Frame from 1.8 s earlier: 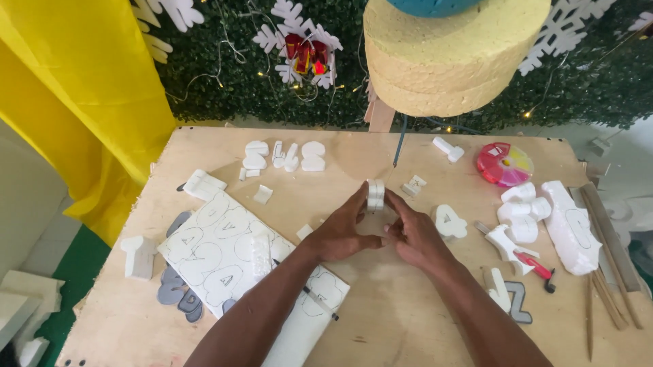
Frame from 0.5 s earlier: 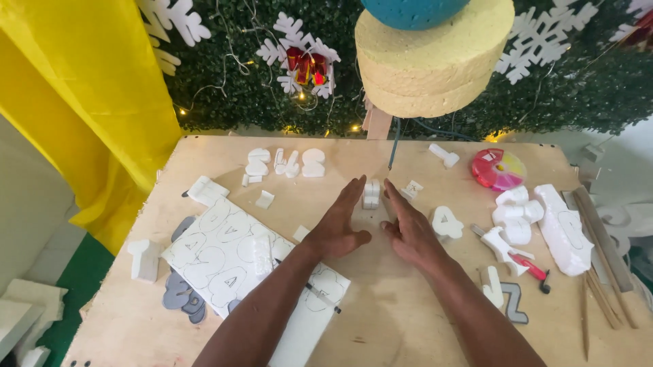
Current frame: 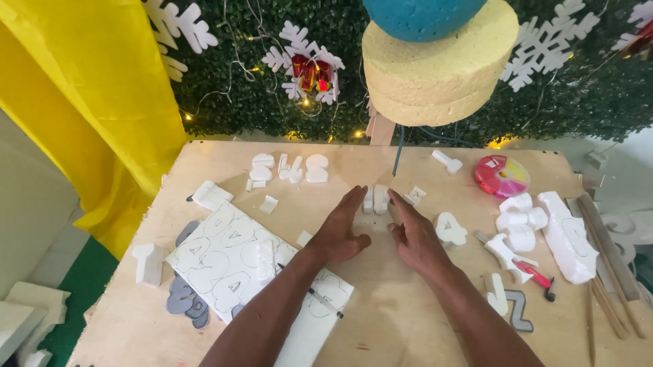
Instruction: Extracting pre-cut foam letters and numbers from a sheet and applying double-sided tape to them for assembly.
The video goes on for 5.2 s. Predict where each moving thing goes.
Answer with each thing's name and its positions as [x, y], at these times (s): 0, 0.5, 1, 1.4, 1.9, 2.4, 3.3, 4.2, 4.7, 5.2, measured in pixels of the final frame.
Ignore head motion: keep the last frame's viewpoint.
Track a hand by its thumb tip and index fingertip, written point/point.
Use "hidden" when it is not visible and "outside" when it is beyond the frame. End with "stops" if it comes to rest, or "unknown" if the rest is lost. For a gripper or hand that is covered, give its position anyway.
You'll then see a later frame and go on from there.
thin white foam letter A: [367, 201] [360, 198] [352, 198] [341, 214] [350, 239] [347, 232] [242, 154] [240, 166] stops
thin white foam letter A: [381, 200] [387, 200] [409, 201] [393, 234] [370, 260] [372, 262] [371, 258] [365, 243] [227, 150] [218, 159]
left hand: [365, 238]/[364, 188] [358, 224]/[351, 189] [347, 207]/[346, 193] [347, 218]/[343, 206] [354, 258]/[354, 216] [353, 248]/[346, 198] [251, 164]/[236, 142] [357, 270]/[355, 232] [230, 164]/[219, 143] [216, 158]/[202, 141]
right hand: [392, 227]/[390, 192] [398, 220]/[396, 192] [419, 217]/[419, 196] [408, 255]/[403, 232] [386, 278]/[377, 262] [388, 278]/[377, 263] [388, 278]/[378, 261] [381, 284]/[372, 250] [380, 289]/[367, 265] [381, 288]/[369, 264]

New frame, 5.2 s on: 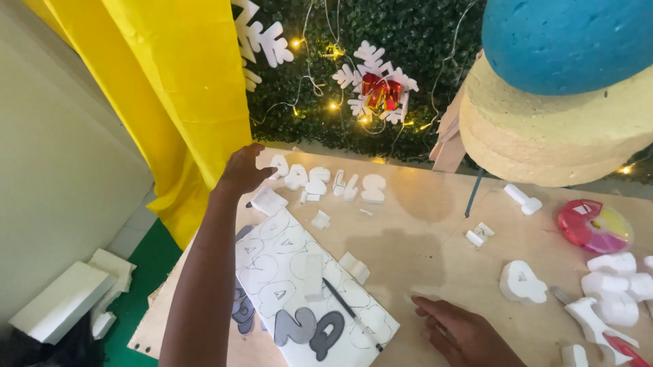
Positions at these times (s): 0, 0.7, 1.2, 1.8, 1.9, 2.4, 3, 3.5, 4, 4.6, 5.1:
thick white foam letter A: [522, 282] [522, 282] [522, 282] [512, 275] [505, 269] [495, 283] [507, 280] stops
thick curvy white foam letter: [610, 297] [610, 297] [610, 297] [610, 297] [610, 297] [610, 297] [603, 286] [593, 278] [445, 297] [440, 296] [436, 290]
white foam letter J: [574, 357] [574, 357] [574, 357] [574, 357] outside outside outside stops
left hand: [275, 167]/[264, 149] [401, 318]/[396, 306] [399, 318]/[399, 312] [400, 315]/[400, 306] [399, 314]/[399, 306] [401, 316]/[401, 308] [402, 316]/[402, 305] [402, 315]/[403, 305] [409, 302]/[412, 277] [416, 317]/[427, 280] [418, 309]/[427, 264]
right hand: [428, 329]/[417, 300] [448, 318]/[442, 312] [567, 278]/[561, 270] [510, 292]/[513, 264] [507, 288]/[514, 250] [490, 302]/[492, 269] [609, 289]/[636, 292] [625, 292]/[625, 284] [453, 319]/[460, 294] [449, 321]/[452, 288] [463, 309]/[450, 276]

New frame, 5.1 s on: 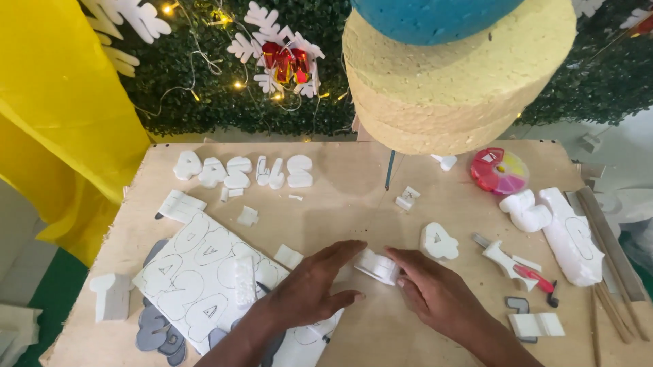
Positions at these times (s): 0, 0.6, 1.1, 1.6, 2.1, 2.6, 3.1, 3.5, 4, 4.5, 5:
thick curvy white foam letter: [377, 267] [371, 273] [368, 268] [372, 262] [373, 257] [375, 253] [373, 250] stops
left hand: [360, 295]/[362, 246] [354, 283]/[360, 254] [364, 300]/[353, 268] [359, 286]/[360, 261] [360, 282]/[360, 259] [363, 285]/[366, 246] [365, 278]/[365, 237] [361, 270]/[365, 237] stops
right hand: [403, 280]/[387, 250] [399, 281]/[399, 264] [397, 279]/[389, 256] [391, 285]/[387, 251] [385, 282]/[383, 245] [388, 276]/[385, 244] [388, 273]/[382, 240] stops

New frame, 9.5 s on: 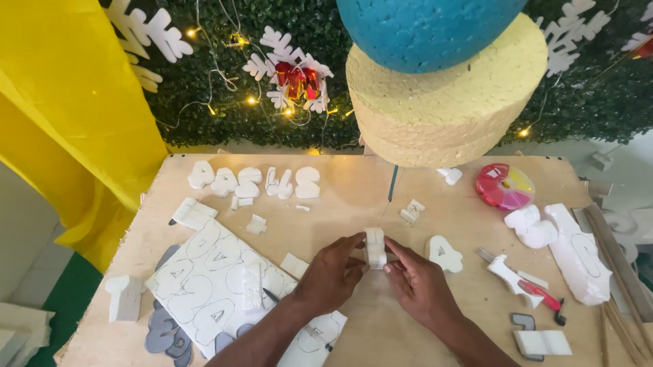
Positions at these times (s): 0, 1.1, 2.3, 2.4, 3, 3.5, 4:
thick curvy white foam letter: [374, 248] [374, 244] [374, 242] [374, 241] [373, 239] stops
left hand: [363, 267]/[366, 235] [360, 271]/[366, 229] [365, 280]/[366, 224] [365, 280]/[365, 224] [362, 279]/[365, 222] [360, 280]/[364, 222] [359, 284]/[357, 225]
right hand: [388, 269]/[385, 239] [388, 264]/[385, 235] [388, 264]/[384, 230] [390, 265]/[385, 230] [388, 259]/[385, 228] stops

